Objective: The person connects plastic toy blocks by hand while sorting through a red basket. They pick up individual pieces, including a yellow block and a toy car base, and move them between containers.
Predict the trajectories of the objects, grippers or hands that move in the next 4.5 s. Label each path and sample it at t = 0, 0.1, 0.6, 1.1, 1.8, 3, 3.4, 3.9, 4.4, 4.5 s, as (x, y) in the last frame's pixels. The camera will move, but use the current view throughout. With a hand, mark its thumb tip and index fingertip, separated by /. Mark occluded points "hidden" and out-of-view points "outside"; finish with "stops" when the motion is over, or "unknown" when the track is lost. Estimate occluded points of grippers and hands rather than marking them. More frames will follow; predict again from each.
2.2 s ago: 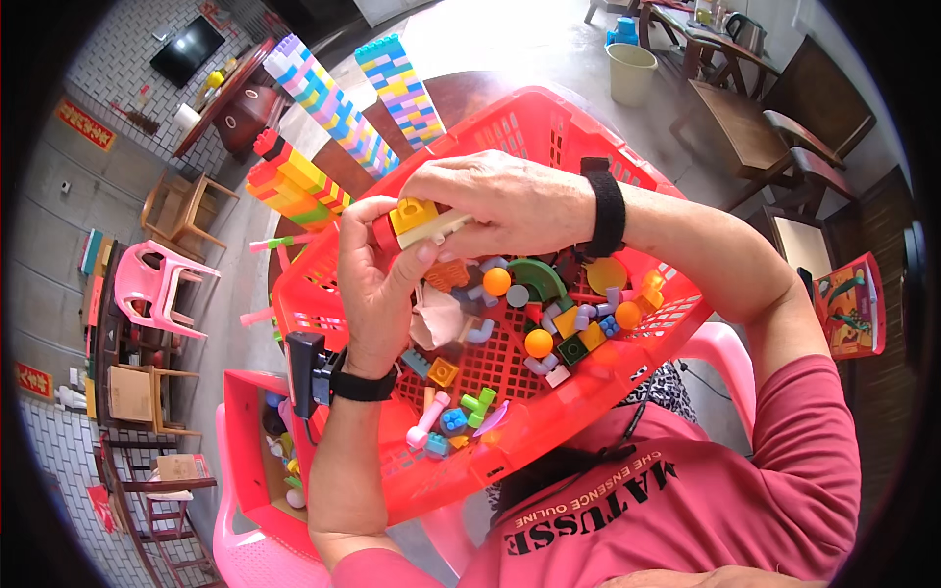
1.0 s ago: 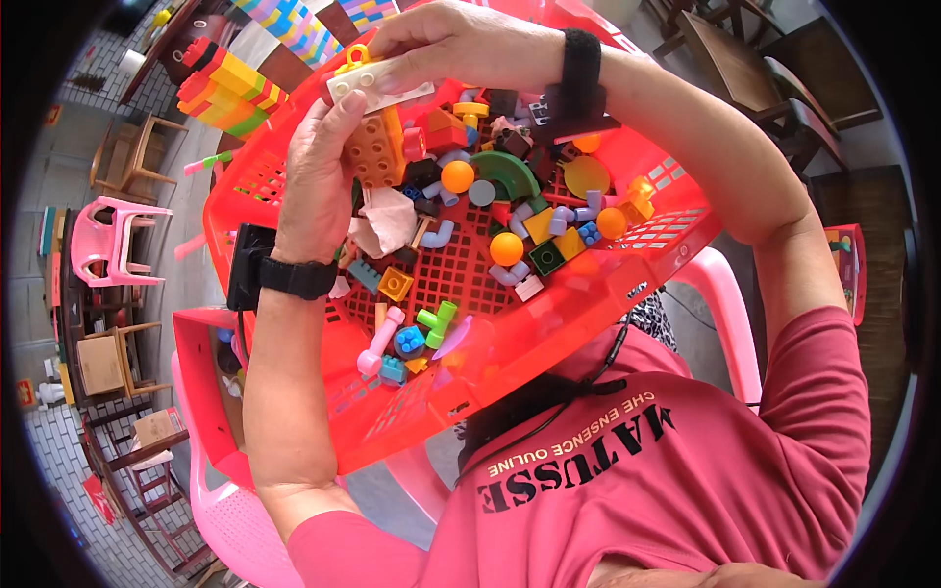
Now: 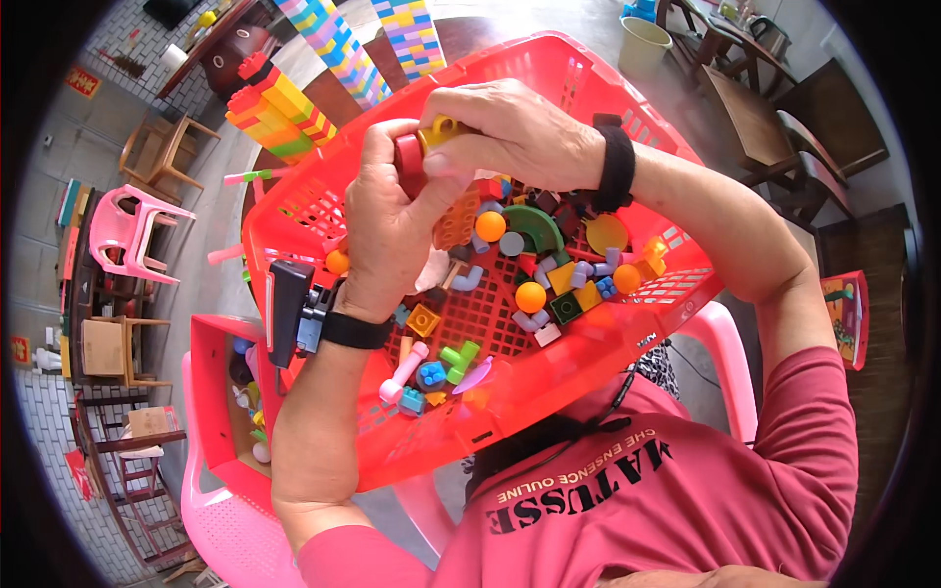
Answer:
yellow toy car base with red wheels: (434, 153) (436, 150) (396, 177) (420, 193) (438, 213) (363, 146) (381, 147) (416, 143) stops
orange flat block: (456, 218) (458, 218) (386, 184) (413, 194) (446, 216) hidden hidden (449, 198) (446, 209) (447, 209)
cream flat block: hidden hidden (386, 124) (416, 136) hidden (414, 143) (429, 149) (429, 133) stops
left hand: (465, 159)/(427, 130) (460, 158)/(431, 129) (357, 135)/(374, 128) (391, 146)/(408, 143) (433, 157)/(451, 159) (452, 204)/(333, 130) (454, 214)/(349, 133) (439, 156)/(412, 121) (442, 155)/(408, 132) (442, 157)/(410, 133)
right hand: (432, 171)/(442, 141) (431, 163)/(439, 141) (537, 147)/(519, 129) (545, 171)/(533, 149) (450, 166)/(435, 144) (456, 221)/(388, 83) (455, 227)/(401, 103) (438, 168)/(434, 117) (446, 170)/(418, 119) (445, 168)/(419, 122)

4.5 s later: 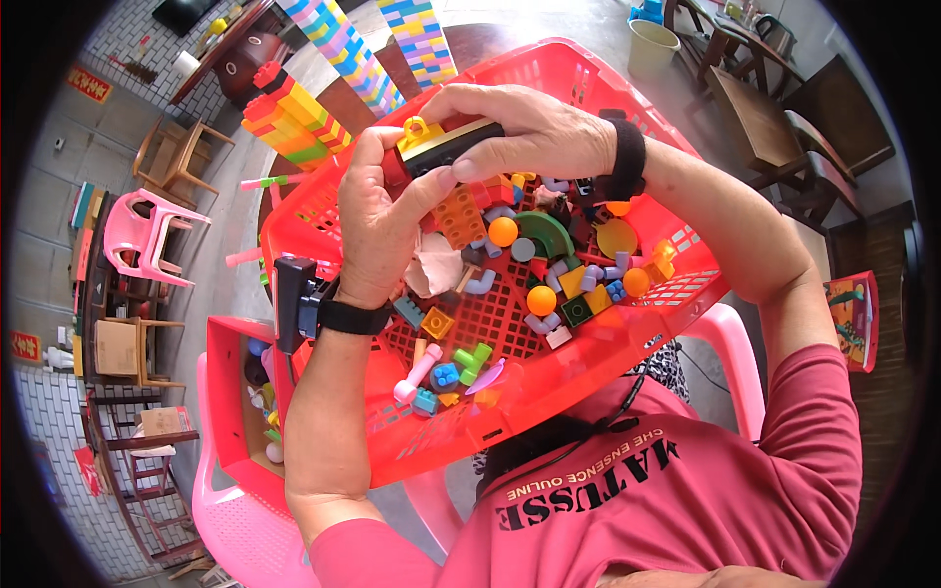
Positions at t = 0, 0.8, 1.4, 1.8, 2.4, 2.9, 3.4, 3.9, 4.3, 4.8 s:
yellow toy car base with red wheels: (425, 147) (414, 182) (435, 203) (429, 195) (430, 185) (433, 183) (395, 179) (419, 179) (432, 187) (434, 189)
orange flat block: (459, 215) (444, 197) (460, 210) (448, 218) (457, 195) (459, 204) (448, 199) (454, 176) (456, 181) (454, 187)
cream flat block: (444, 138) (410, 135) (433, 149) (479, 162) hidden hidden hidden hidden hidden hidden
black flat block: (453, 150) (448, 129) (462, 151) (482, 145) hidden hidden hidden hidden hidden hidden
left hand: (453, 165)/(422, 142) (367, 129)/(413, 130) (439, 157)/(454, 142) (448, 180)/(421, 158) (439, 153)/(421, 132) (440, 154)/(430, 139) (355, 135)/(381, 131) (346, 138)/(420, 130) (372, 145)/(438, 140) (381, 151)/(426, 139)
right hand: (456, 176)/(431, 131) (467, 156)/(436, 109) (490, 178)/(452, 129) (505, 170)/(488, 135) (446, 233)/(460, 186) (445, 226)/(464, 185) (442, 194)/(435, 179) (440, 188)/(464, 165) (443, 196)/(467, 173) (444, 201)/(466, 170)

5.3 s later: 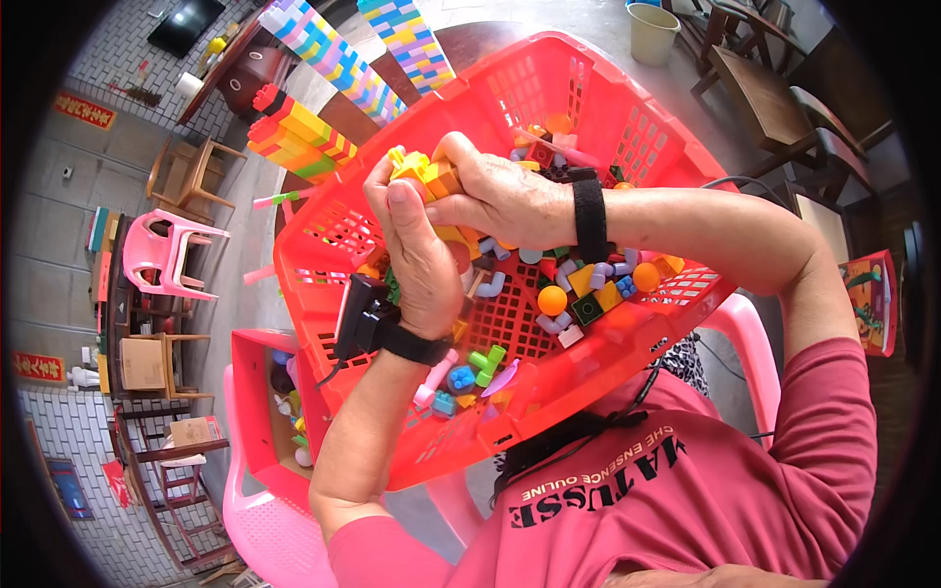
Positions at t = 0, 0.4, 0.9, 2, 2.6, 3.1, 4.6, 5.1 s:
yellow toy car base with red wheels: (426, 184) (426, 194) (461, 197) (480, 217) (438, 185) (443, 177) (440, 193) (417, 186)
orange flat block: (445, 182) (438, 191) (475, 211) (484, 218) (438, 183) (438, 173) (449, 174) (435, 170)
cream flat block: hidden hidden hidden hidden hidden (457, 155) (452, 133) (449, 147)
left hand: (381, 184)/(406, 157) (420, 166)/(438, 153) (483, 210)/(472, 177) (481, 209)/(492, 185) (438, 173)/(445, 160) (407, 162)/(437, 150) (429, 172)/(428, 157) (434, 172)/(407, 144)
right hand: (428, 214)/(445, 172) (429, 194)/(428, 145) (490, 218)/(456, 166) (454, 187)/(475, 190) (541, 184)/(537, 160) (457, 129)/(434, 119) (460, 103)/(465, 91) (455, 159)/(452, 137)

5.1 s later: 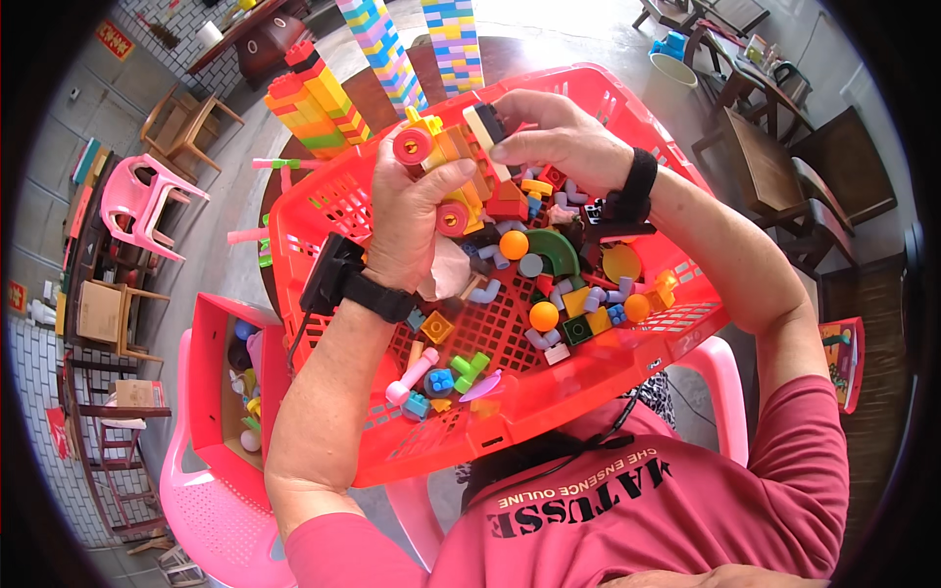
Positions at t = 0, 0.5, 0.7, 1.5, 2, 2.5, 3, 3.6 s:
yellow toy car base with red wheels: (445, 173) (450, 177) (448, 181) (451, 183) (466, 199) (437, 185) (432, 186) (432, 192)
orange flat block: (468, 162) (473, 166) (470, 167) (461, 174) (456, 187) hidden hidden hidden
cream flat block: (485, 143) (488, 164) (485, 170) (467, 167) (462, 190) (434, 169) (430, 174) (430, 183)
black flat block: (493, 126) (498, 151) (497, 157) (483, 158) (475, 168) (420, 138) (419, 148) (430, 156)
red rectangular block: (506, 201) (506, 201) (506, 201) (506, 201) (506, 201) (505, 197) (508, 165) (508, 165)
left hand: (469, 162)/(444, 130) (479, 171)/(444, 132) (475, 172)/(443, 131) (458, 157)/(466, 146) (435, 144)/(469, 146) (385, 121)/(431, 127) (396, 131)/(409, 132) (415, 140)/(414, 145)
right hand: (492, 155)/(488, 135) (491, 177)/(494, 156) (487, 184)/(492, 164) (476, 160)/(484, 155) (523, 130)/(513, 111) (520, 205)/(500, 178) (549, 126)/(545, 113) (565, 162)/(558, 148)

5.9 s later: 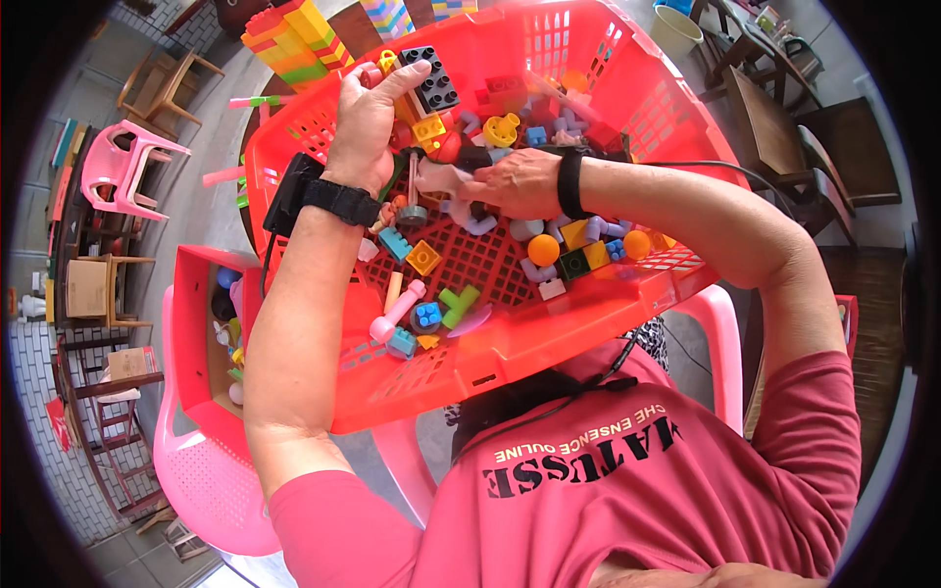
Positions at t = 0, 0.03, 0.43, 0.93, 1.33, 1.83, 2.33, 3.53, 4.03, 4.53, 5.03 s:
yellow toy car base with red wheels: (415, 115) (413, 112) (372, 88) (373, 88) (389, 81) (373, 73) (372, 73) (438, 100) (431, 101) (393, 89) (416, 86)
orange flat block: hidden hidden hidden hidden (401, 68) (381, 53) (374, 51) (463, 75) (462, 73) (496, 86) (530, 140)
cream flat block: (413, 100) (411, 96) (364, 77) (345, 82) (395, 60) (379, 48) (366, 46) (491, 59) (497, 56) (516, 72) (538, 141)
black flat block: (428, 81) (426, 79) (373, 56) (326, 58) (419, 53) (396, 38) (383, 35) (496, 57) (497, 54) (516, 68) (561, 139)
long green flat block: (391, 179) (391, 179) (391, 179) (391, 179) (391, 179) (391, 179) hidden (486, 29) (481, 27) (501, 48) (489, 45)
crumpled pale pink piece: (444, 184) (443, 180) (549, 100) (550, 84) (550, 84) (550, 84) (550, 84) (550, 84) (550, 84) hidden hidden
left hand: (424, 67)/(394, 63) (421, 66)/(392, 63) (361, 45)/(356, 50) (300, 55)/(346, 38) (384, 55)/(364, 44) (355, 44)/(358, 34) (340, 45)/(351, 36) (449, 76)/(454, 67) (447, 84)/(439, 63) (396, 64)/(398, 58) (417, 58)/(409, 54)
right hand: (495, 206)/(440, 192) (494, 205)/(440, 188) (558, 94)/(571, 83) (446, 184)/(411, 178) (380, 208)/(371, 203) (418, 182)/(392, 184) (410, 199)/(374, 205) (467, 105)/(467, 77) (459, 100)/(458, 79) (499, 105)/(507, 74) (479, 33)/(482, 62)

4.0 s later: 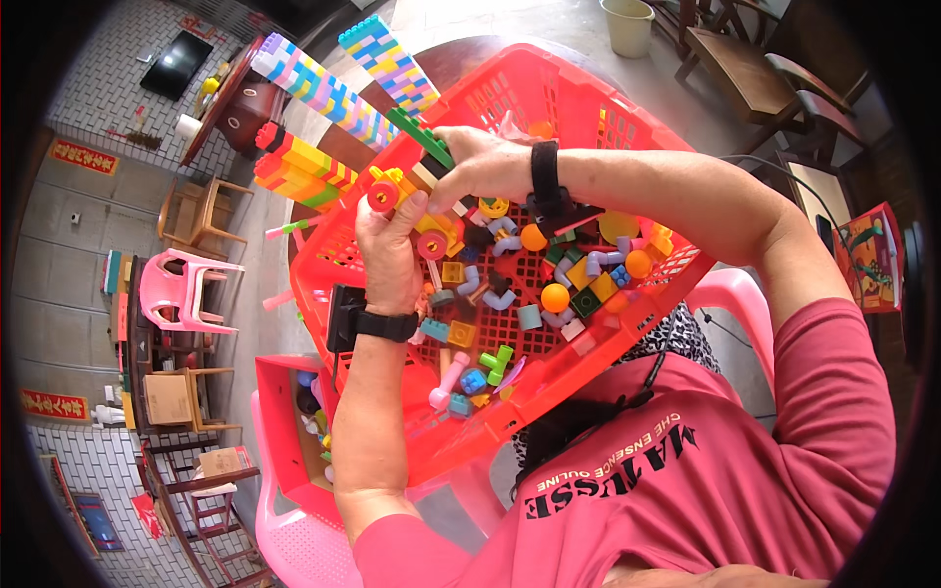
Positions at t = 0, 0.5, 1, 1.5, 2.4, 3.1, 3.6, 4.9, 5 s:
yellow toy car base with red wheels: (415, 212) (385, 209) (398, 204) (410, 222) (423, 227) (421, 227) (444, 229) hidden hidden
orange flat block: (426, 182) (468, 170) (502, 215) stops
cream flat block: (432, 173) (469, 162) (510, 213) stops
black flat block: (438, 165) (473, 153) (518, 211) stops
long green flat block: (423, 140) (457, 138) (437, 150) (428, 198) (436, 209) (443, 222) (467, 238) (419, 181) (422, 181)
left hand: (419, 195)/(410, 176) (378, 190)/(379, 181) (387, 185)/(384, 178) (383, 193)/(413, 183) (392, 195)/(450, 190) (463, 230)/(464, 185) (481, 261)/(489, 218) (392, 185)/(379, 173) (393, 186)/(381, 175)
right hand: (433, 205)/(429, 184) (477, 186)/(475, 154) (427, 141)/(444, 159) (408, 197)/(426, 182) (413, 203)/(440, 191) (434, 227)/(449, 184) (468, 215)/(424, 172) (430, 137)/(429, 158) (431, 140)/(430, 160)

